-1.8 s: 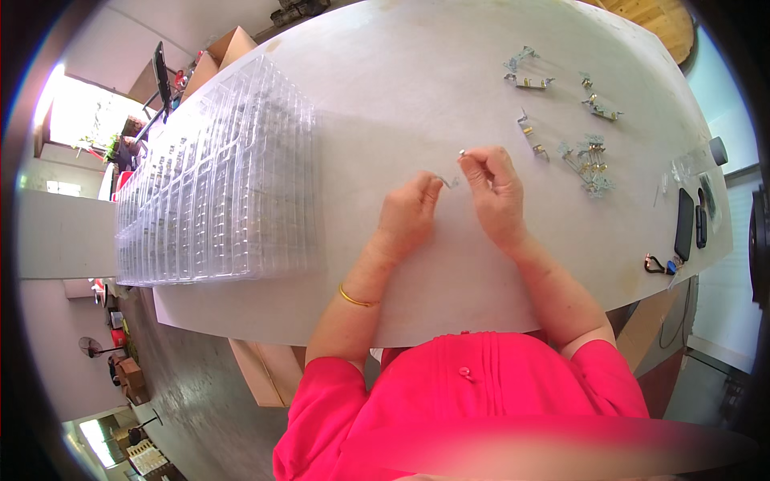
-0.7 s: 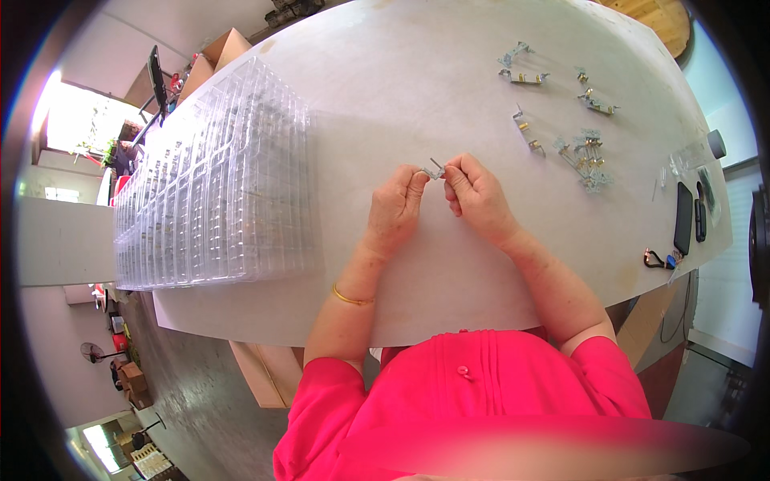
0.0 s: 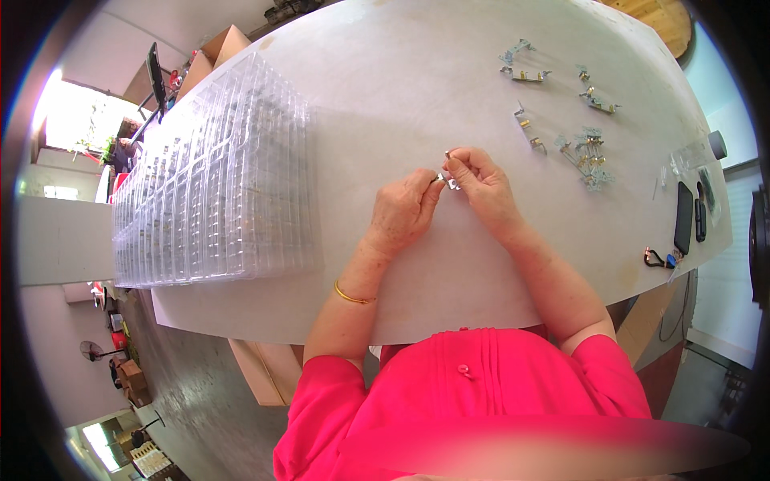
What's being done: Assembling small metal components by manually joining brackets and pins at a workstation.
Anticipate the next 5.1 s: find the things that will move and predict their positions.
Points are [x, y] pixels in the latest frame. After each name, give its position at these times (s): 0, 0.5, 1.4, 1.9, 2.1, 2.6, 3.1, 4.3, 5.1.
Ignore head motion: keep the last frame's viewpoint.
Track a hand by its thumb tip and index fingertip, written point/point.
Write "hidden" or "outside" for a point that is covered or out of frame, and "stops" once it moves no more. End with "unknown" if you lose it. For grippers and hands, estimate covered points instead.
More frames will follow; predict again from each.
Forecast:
thin metal pin: [449, 155] [469, 140] [450, 148] [432, 179] [434, 168] [431, 182] [436, 165] [455, 149] [449, 158]
silver metal bracket: [446, 182] [444, 172] [428, 156] [431, 157] [430, 160] [427, 158] [398, 187] [343, 221] [221, 214]
left hand: [440, 183]/[434, 182] [438, 180]/[432, 178] [425, 177]/[430, 161] [435, 183]/[430, 156] [434, 187]/[430, 161] [425, 182]/[425, 163] [370, 163]/[370, 166] [360, 247]/[346, 228] [133, 251]/[164, 253]
right hand: [450, 163]/[447, 163] [479, 141]/[472, 140] [456, 156]/[454, 157] [443, 179]/[445, 176] [447, 176]/[450, 175] [443, 183]/[444, 184] [446, 174]/[449, 176] [459, 154]/[461, 163] [455, 163]/[457, 169]

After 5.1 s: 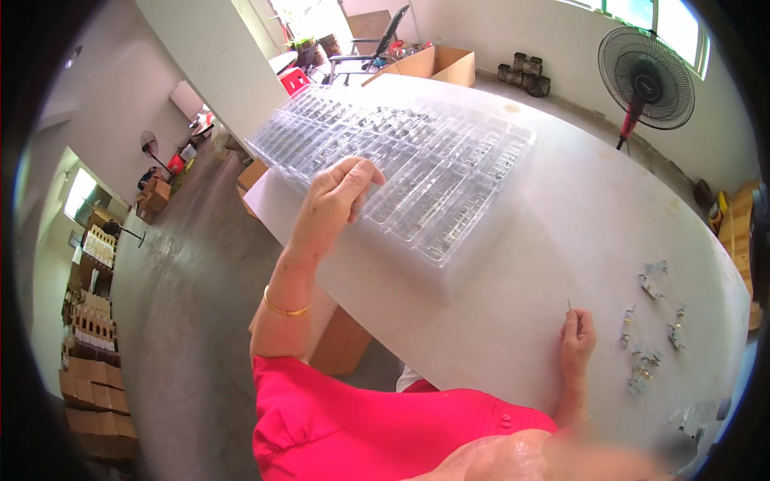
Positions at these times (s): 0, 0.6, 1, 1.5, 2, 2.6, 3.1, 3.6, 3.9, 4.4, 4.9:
thin metal pin: [570, 305] [567, 309] [565, 308] [565, 306] [554, 309] hidden hidden hidden [536, 314] [568, 301] [562, 302]
silver metal bracket: [432, 207] [382, 158] [389, 160] hidden hidden hidden hidden hidden hidden hidden hidden
silver bracket with brass fittings: [627, 328] [627, 328] [627, 328] [627, 328] [627, 328] [627, 328] [609, 330] [595, 309] [573, 273] [547, 290] [549, 291]
left hand: [365, 159]/[379, 188] [385, 168]/[375, 167] [391, 171]/[378, 171] [387, 172]/[379, 168] [469, 220]/[464, 217] [626, 323]/[634, 330] [604, 320]/[611, 320] [587, 301]/[589, 300] [568, 279]/[564, 276] [546, 306]/[545, 292] [541, 302]/[551, 286]
right hand: [571, 312]/[568, 316] [568, 315]/[566, 320] [567, 316]/[565, 320] [566, 314]/[565, 318] [559, 318]/[558, 317] [529, 323]/[531, 316] [531, 320]/[531, 320] [532, 317]/[530, 319] [542, 325]/[541, 324] [569, 310]/[565, 312] [562, 312]/[561, 312]

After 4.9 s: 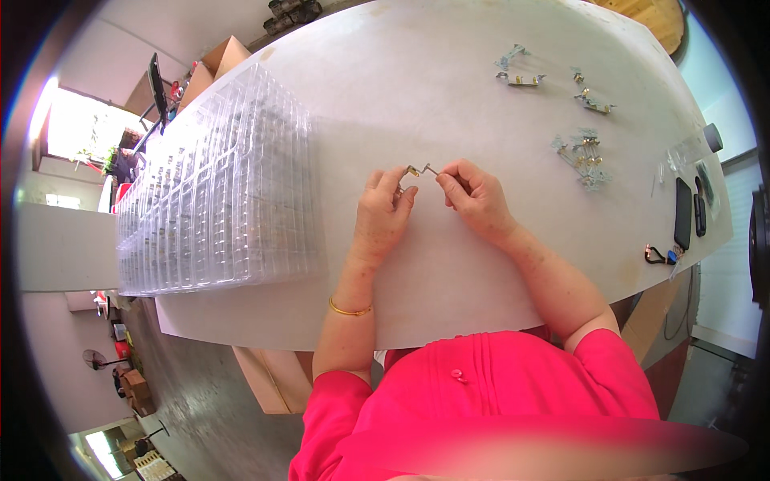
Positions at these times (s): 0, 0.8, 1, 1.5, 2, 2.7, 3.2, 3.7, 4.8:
thin metal pin: [433, 171] [453, 152] [435, 166] [432, 169] [429, 165] [434, 168] [455, 145] [423, 177] [423, 183]
silver bracket with brass fittings: [410, 173] [425, 176] [399, 170] [410, 169] [427, 178] [418, 183] [426, 162] [395, 187] [423, 193]
left hand: [412, 189]/[407, 167] [424, 191]/[420, 173] [405, 180]/[399, 169] [411, 183]/[404, 165] [416, 190]/[417, 172] [422, 195]/[418, 177] [413, 186]/[410, 154] [391, 174]/[408, 181] [423, 195]/[418, 200]
right hand: [442, 179]/[442, 180] [454, 162]/[454, 163] [442, 173]/[442, 177] [441, 175]/[440, 180] [448, 171]/[434, 174] [447, 172]/[445, 173] [461, 154]/[453, 159] [434, 186]/[431, 189] [431, 188]/[433, 183]

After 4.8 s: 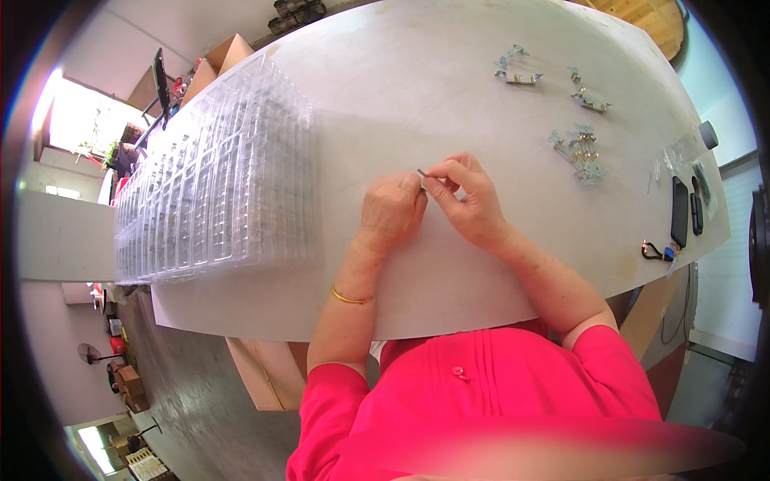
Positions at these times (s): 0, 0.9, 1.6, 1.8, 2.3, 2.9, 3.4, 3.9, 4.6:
thin metal pin: [422, 173] [418, 171] [423, 169] [429, 164] [444, 148] [423, 166] [427, 171] [428, 175] [440, 159]
silver bracket with brass fittings: [422, 184] [420, 183] [423, 185] [426, 187] [435, 176] [414, 154] [422, 161] [410, 159] [407, 162]
left hand: [422, 187]/[417, 191] [412, 184]/[408, 189] [416, 185]/[409, 192] [423, 186]/[410, 189] [418, 187]/[428, 177] [410, 177]/[409, 153] [423, 187]/[416, 158] [409, 171]/[409, 163] [398, 167]/[388, 165]
right hand: [430, 178]/[432, 174] [435, 174]/[431, 172] [432, 175]/[428, 176] [438, 172]/[433, 175] [449, 155]/[446, 157] [438, 173]/[435, 167] [436, 179]/[434, 175] [438, 181]/[438, 183] [446, 165]/[445, 171]

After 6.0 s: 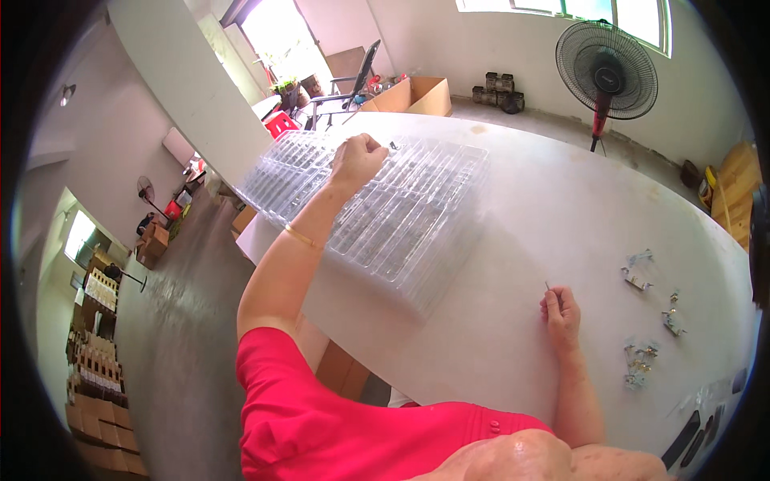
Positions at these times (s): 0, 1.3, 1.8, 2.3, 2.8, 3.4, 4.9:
thin metal pin: [547, 286] [527, 285] [518, 284] [510, 284] [502, 284] hidden hidden
silver bracket with brass fittings: hidden hidden [622, 355] [622, 355] [628, 353] [600, 346] [606, 352]
left hand: [385, 149]/[377, 151] [501, 189]/[496, 178] [630, 287]/[633, 277] [614, 281]/[621, 265] [625, 344]/[621, 329] [596, 325]/[593, 322] [641, 324]/[635, 324]
right hand: [549, 292]/[547, 296] [532, 293]/[532, 292] [512, 297]/[513, 290] [506, 297]/[506, 287] [498, 300]/[512, 300] [507, 298]/[509, 298] [517, 297]/[518, 299]

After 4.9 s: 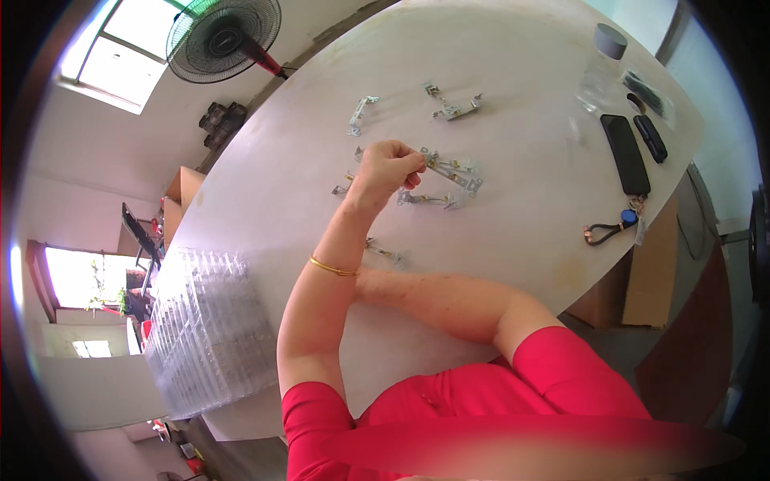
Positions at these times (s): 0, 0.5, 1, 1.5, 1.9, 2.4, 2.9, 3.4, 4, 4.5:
thin metal pin: hidden hidden hidden hidden [332, 192] [312, 250] [315, 253] [319, 255] [322, 251] [313, 252]
silver bracket with brass fittings: [349, 178] [335, 180] [322, 183] [309, 185] [284, 265] [299, 277] [296, 275] [295, 278] [308, 279] [284, 285]
silver bracket with brass fittings: [449, 172] [382, 144] [388, 156] stops
left hand: [423, 155]/[420, 161] [350, 142]/[353, 148] [357, 168]/[343, 159] [310, 176]/[314, 174] [280, 259]/[286, 245] [296, 270]/[303, 259] [298, 271]/[304, 265] [300, 272]/[304, 266] [318, 273]/[321, 268] [287, 276]/[291, 269]
right hand: [308, 286]/[313, 283] [312, 293]/[313, 285] [318, 284]/[317, 280] [314, 278]/[314, 276] [335, 204]/[339, 204] [319, 252]/[323, 251] [325, 257]/[328, 254] [327, 258]/[327, 252] [329, 255]/[332, 254] [321, 253]/[324, 256]

